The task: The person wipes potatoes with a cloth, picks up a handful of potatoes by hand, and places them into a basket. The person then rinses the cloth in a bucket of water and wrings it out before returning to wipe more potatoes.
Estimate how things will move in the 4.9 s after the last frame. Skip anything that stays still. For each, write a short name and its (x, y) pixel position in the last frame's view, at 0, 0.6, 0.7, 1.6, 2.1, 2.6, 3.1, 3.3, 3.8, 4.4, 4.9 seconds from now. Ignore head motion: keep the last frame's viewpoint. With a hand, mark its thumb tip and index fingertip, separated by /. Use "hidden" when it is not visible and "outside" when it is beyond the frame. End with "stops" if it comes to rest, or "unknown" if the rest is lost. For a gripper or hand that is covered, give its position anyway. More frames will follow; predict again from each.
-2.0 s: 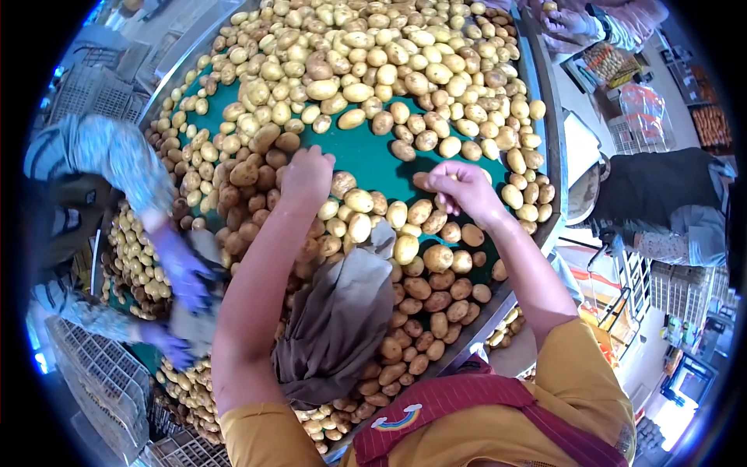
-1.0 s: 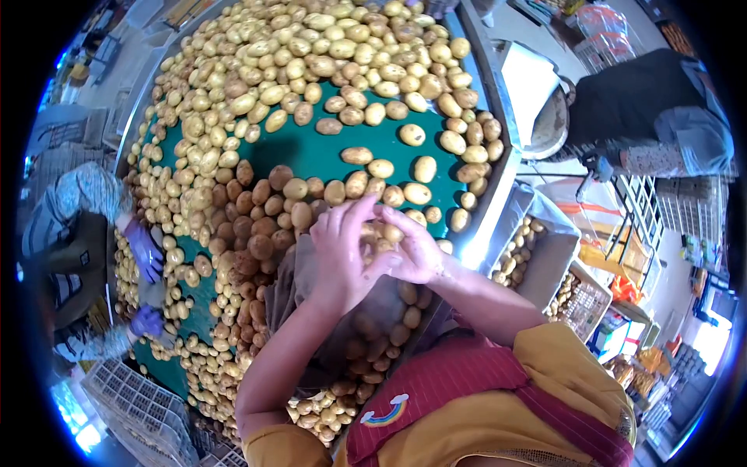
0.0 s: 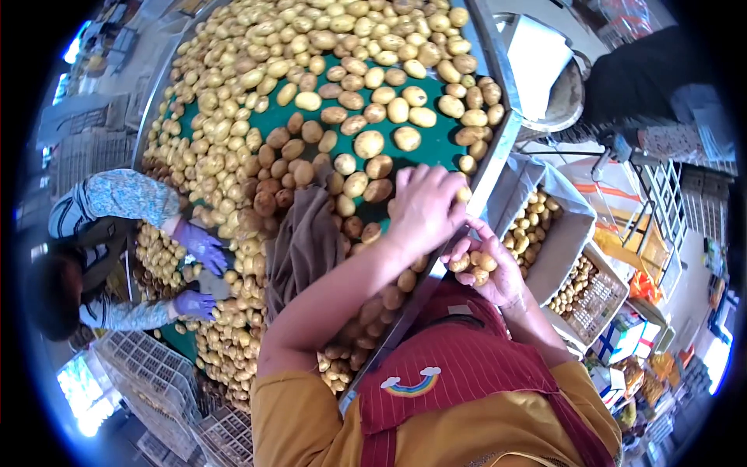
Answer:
grey-brown wiping cloth: (306, 248) (278, 319) (272, 321) (255, 305) stops
handful of small potatoes: (473, 265) (388, 234) (385, 235) (357, 241) (367, 254) (375, 223) (385, 237) (379, 239) (372, 255) (427, 261) (629, 236)
left hand: (459, 204)/(462, 185) (337, 322)/(345, 296) (330, 315)/(334, 286) (318, 183)/(315, 151) (365, 200)/(368, 173) (319, 154)/(311, 145) (288, 213)/(290, 194) (289, 220)/(289, 205) (341, 287)/(336, 250) (355, 171)/(358, 166) (356, 201)/(349, 171)
right hand: (496, 234)/(462, 218) (399, 206)/(383, 211) (381, 208)/(372, 213) (351, 212)/(352, 222) (359, 234)/(359, 246) (382, 194)/(344, 187) (400, 206)/(362, 205) (393, 205)/(356, 208) (384, 227)/(353, 220) (454, 232)/(415, 222) (644, 249)/(635, 220)

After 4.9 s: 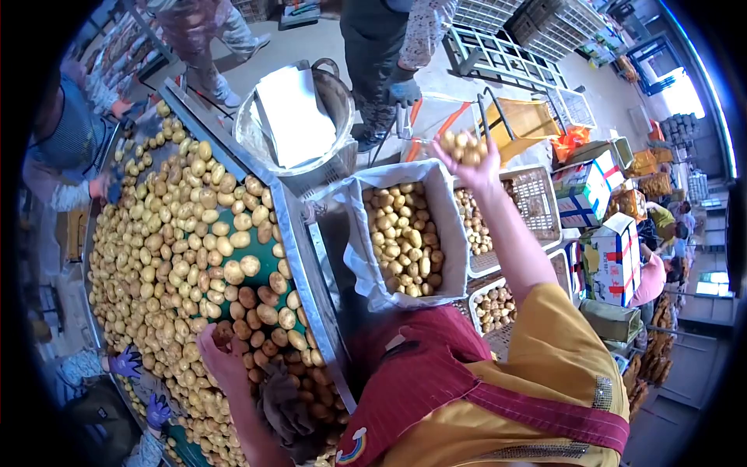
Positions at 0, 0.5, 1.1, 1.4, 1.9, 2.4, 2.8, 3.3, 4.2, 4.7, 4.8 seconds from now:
grey-brown wiping cloth: (286, 406) (286, 406) (292, 413) (284, 433) (143, 412) (182, 327) (157, 325) (166, 325) (182, 342) (210, 335) (193, 337)
left hand: (235, 337)/(213, 324) (383, 323)/(341, 292) (297, 456)/(281, 446) outside outside (189, 371)/(174, 354) (178, 367)/(160, 355) (170, 363)/(154, 346) (200, 388)/(182, 371) (202, 393)/(196, 380) (188, 394)/(183, 383)
right hand: (489, 139)/(457, 130) (397, 269)/(381, 264) (311, 422)/(272, 433) (268, 443)/(257, 441) (132, 424)/(118, 449) (201, 339)/(175, 346) (173, 351)/(157, 336) (170, 333)/(152, 342) (210, 360)/(200, 353) (226, 335)/(207, 345) (206, 344)/(188, 352)

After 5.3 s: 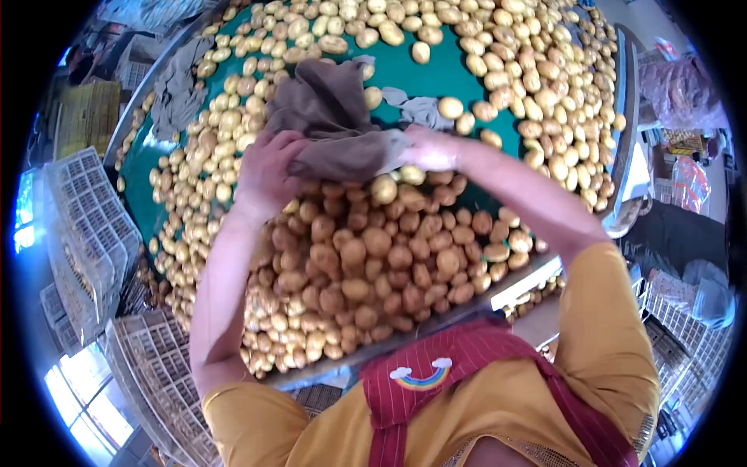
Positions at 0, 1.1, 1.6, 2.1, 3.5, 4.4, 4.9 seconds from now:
grey-brown wiping cloth: (333, 123) (407, 143) (434, 50) (398, 198) (364, 261) (272, 177) (264, 136)
left hand: (292, 171)/(308, 146) (367, 239)/(396, 227) (396, 84)/(426, 67) (366, 255)/(390, 239) (307, 337)/(325, 321) (205, 230)/(179, 193) (255, 160)/(234, 135)
right hand: (392, 156)/(379, 147) (456, 256)/(434, 234) (463, 122)/(450, 92) (447, 259)/(430, 242) (397, 339)/(375, 329) (341, 67)/(331, 18) (270, 144)/(252, 127)

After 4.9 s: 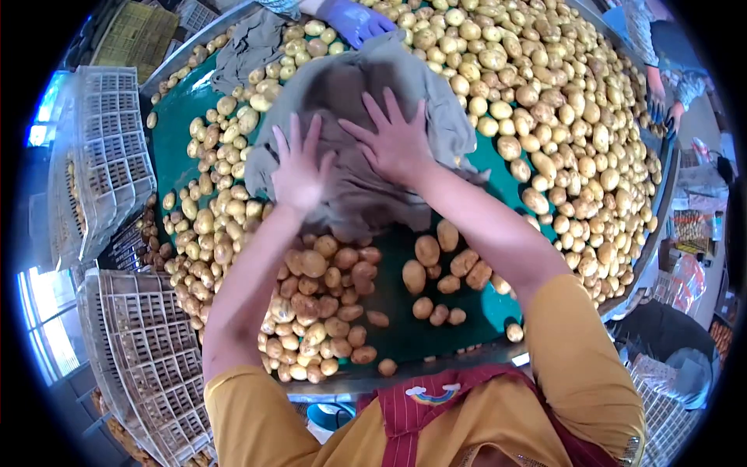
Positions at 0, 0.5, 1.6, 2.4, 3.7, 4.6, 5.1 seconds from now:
grey-brown wiping cloth: (356, 134) (474, 241) (409, 274) (418, 260) (402, 296) (404, 319) (404, 319)
left hand: (334, 155)/(322, 119) (476, 219)/(498, 196) (346, 384)/(358, 365) (406, 351)/(429, 333) (365, 343)/(365, 339) (485, 168)/(480, 161) (476, 146)/(483, 133)
right hand: (362, 145)/(348, 119) (495, 209)/(494, 187) (438, 376)/(419, 360) (464, 342)/(437, 339) (496, 335)/(493, 315) (530, 239)/(527, 232) (560, 248)/(544, 264)

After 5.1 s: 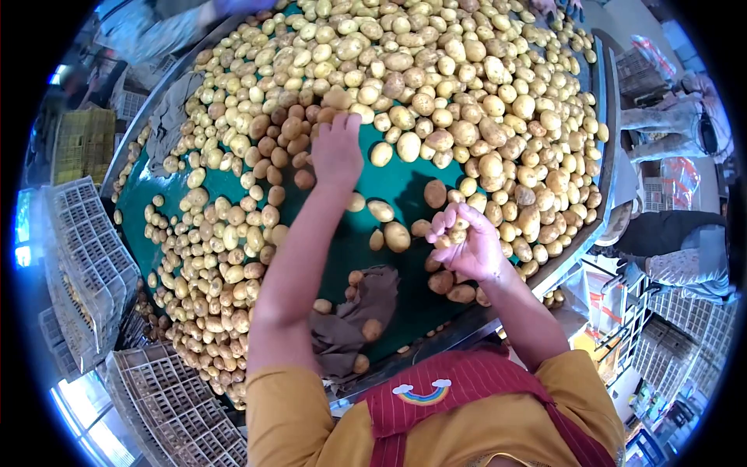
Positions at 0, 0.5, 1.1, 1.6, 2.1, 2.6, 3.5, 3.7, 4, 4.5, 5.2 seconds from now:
handful of small potatoes: (453, 232) (470, 244) (481, 250) (461, 228) (439, 205) (551, 300) (618, 323) hidden hidden hidden hidden
small yellow potato: hidden hidden hidden hidden (369, 207) (527, 300) (532, 323) (569, 332) (570, 354) hidden hidden
left hand: (359, 139)/(360, 124) (386, 135)/(385, 132) (372, 185)/(353, 170) (336, 182)/(328, 167) (376, 220)/(367, 197) (534, 309)/(562, 268) (540, 322)/(538, 316) (584, 324)/(570, 320) (573, 347)/(564, 360) (505, 304)/(521, 278) (495, 186)/(519, 170)
right hand: (468, 200)/(454, 223) (472, 216)/(465, 236) (493, 229)/(474, 231) (370, 191)/(366, 180) (444, 181)/(412, 174) (571, 283)/(563, 274) (630, 343)/(625, 329) (621, 342)/(617, 337) (570, 359)/(582, 348) (572, 364)/(596, 362) (527, 203)/(541, 176)

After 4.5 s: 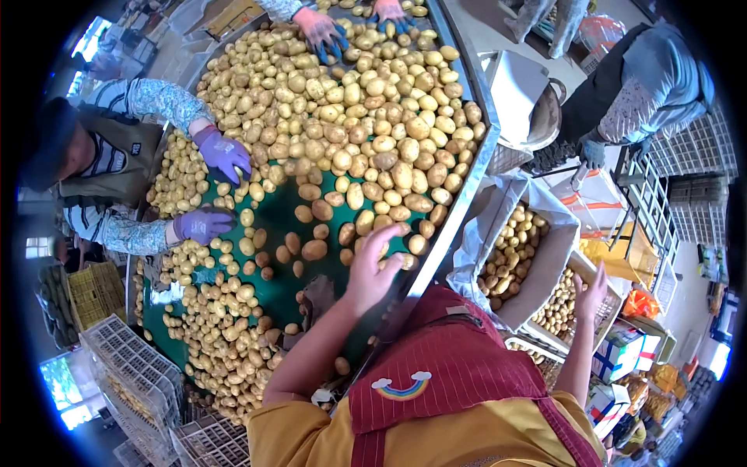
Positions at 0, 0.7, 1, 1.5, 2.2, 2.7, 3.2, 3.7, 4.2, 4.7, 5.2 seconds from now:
brown blemished potato: hidden (386, 159) (381, 161) (397, 173) (399, 189) (400, 188) (401, 191) (372, 155) (349, 128) stops
left hand: (401, 258)/(398, 229) (356, 170)/(365, 146) (376, 175)/(366, 142) (395, 177)/(385, 151) (393, 196)/(387, 171) (410, 202)/(394, 167) (367, 179)/(383, 180) (360, 196)/(364, 168) (322, 97)/(322, 80) (323, 153)/(298, 131) (310, 150)/(306, 139)
right hand: (578, 278)/(603, 261) (381, 166)/(380, 137) (378, 145)/(374, 146) (407, 150)/(398, 158) (405, 186)/(405, 165) (415, 181)/(403, 165) (420, 181)/(395, 176) (396, 211)/(368, 181) (357, 60)/(351, 39) (359, 89)/(350, 72) (327, 102)/(324, 95)

